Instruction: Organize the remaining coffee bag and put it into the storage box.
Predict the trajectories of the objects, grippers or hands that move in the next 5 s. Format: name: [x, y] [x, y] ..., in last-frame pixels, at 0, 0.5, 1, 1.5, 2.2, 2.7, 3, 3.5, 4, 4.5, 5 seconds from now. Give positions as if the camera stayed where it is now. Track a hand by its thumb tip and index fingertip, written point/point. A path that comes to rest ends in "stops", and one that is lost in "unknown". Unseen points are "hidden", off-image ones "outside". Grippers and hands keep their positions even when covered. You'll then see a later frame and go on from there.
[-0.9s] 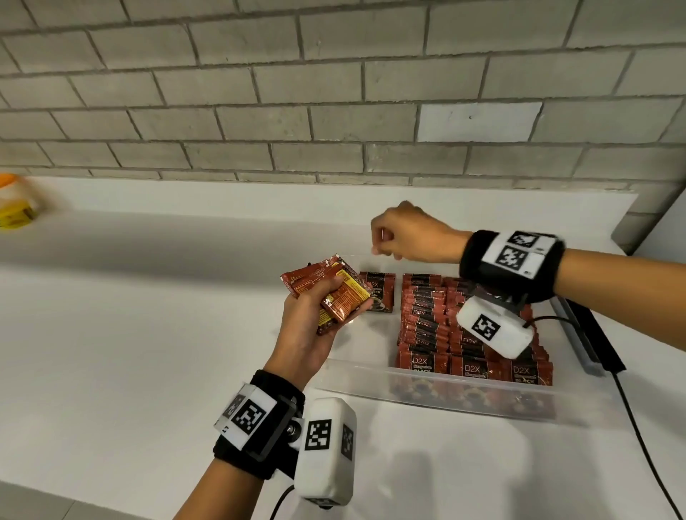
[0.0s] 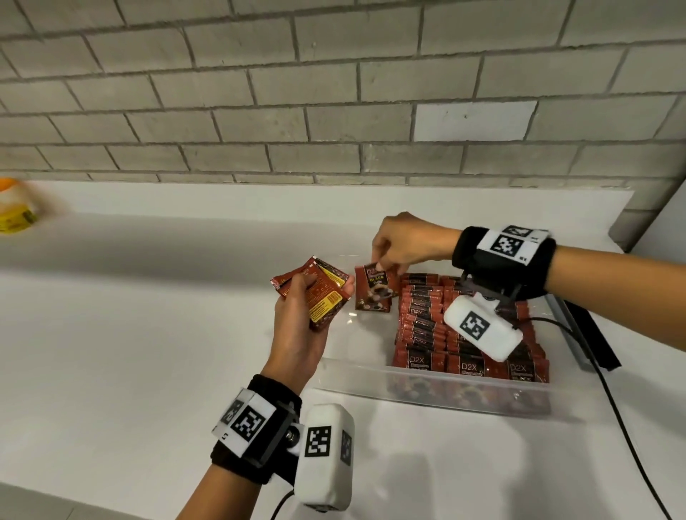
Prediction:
bunch of red coffee sachets: [315, 289] [321, 290] [323, 290] [322, 285] [314, 287] [317, 288] [322, 285] [303, 284] [299, 288] [306, 288] [319, 278]
red coffee sachet: [377, 283] [371, 293] [370, 302] [370, 302] hidden hidden hidden hidden hidden hidden hidden
red coffee sachet: hidden hidden hidden [334, 285] [372, 298] [368, 297] [368, 299] [368, 299] hidden hidden hidden
red coffee sachet: hidden hidden hidden hidden hidden hidden hidden [356, 256] [366, 303] [366, 303] [365, 314]
left hand: [321, 278]/[326, 272] [324, 276]/[330, 270] [331, 274]/[328, 265] [303, 255]/[336, 266] [318, 274]/[315, 269] [324, 287]/[326, 272] [336, 283]/[330, 271] [305, 267]/[315, 270] [304, 284]/[298, 274] [306, 291]/[306, 274] [333, 276]/[322, 269]
right hand: [378, 266]/[375, 264] [381, 278]/[377, 276] [374, 267]/[380, 259] [321, 308]/[334, 272] [368, 284]/[366, 280] [368, 285]/[370, 271] [362, 261]/[360, 239] [362, 248]/[361, 243] [366, 285]/[367, 283] [364, 286]/[374, 276] [328, 285]/[343, 275]

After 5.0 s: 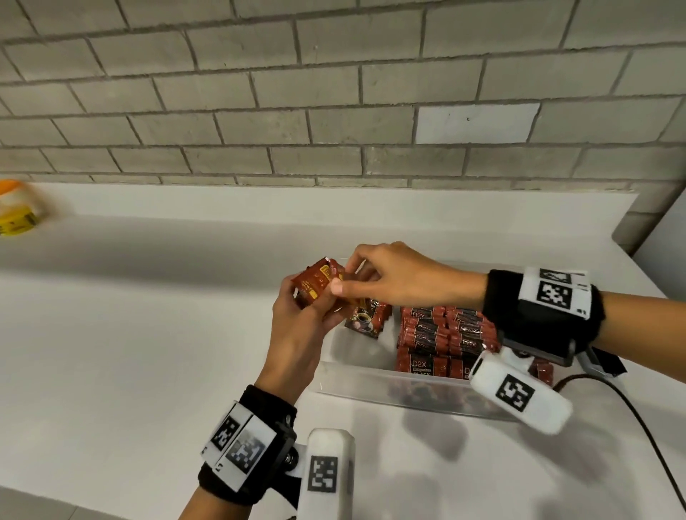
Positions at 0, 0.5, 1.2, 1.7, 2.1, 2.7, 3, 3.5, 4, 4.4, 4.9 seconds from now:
bunch of red coffee sachets: [320, 282] [305, 284] [349, 293] hidden hidden hidden hidden hidden hidden hidden hidden
red coffee sachet: [326, 281] [367, 306] [369, 311] hidden hidden hidden hidden hidden hidden hidden hidden
row of red coffee sachets: [373, 316] [373, 316] [366, 312] [376, 296] [379, 301] [371, 293] [380, 295] [380, 301] [379, 310] [376, 311] [376, 296]
left hand: [335, 279]/[324, 273] [298, 274]/[298, 267] [347, 289]/[342, 283] [375, 335]/[365, 320] [358, 321]/[371, 318] [357, 347]/[382, 319] [355, 349]/[363, 338] [360, 326]/[362, 323] [362, 362]/[349, 321] [364, 333]/[351, 321] [371, 329]/[367, 323]
right hand: [330, 289]/[345, 278] [360, 291]/[363, 296] [367, 299]/[372, 287] [362, 295]/[364, 294] [376, 290]/[372, 288] [372, 286]/[379, 292] [366, 263]/[358, 274] [375, 287]/[390, 281] [390, 314]/[399, 299] [378, 294]/[387, 281] [392, 327]/[393, 322]

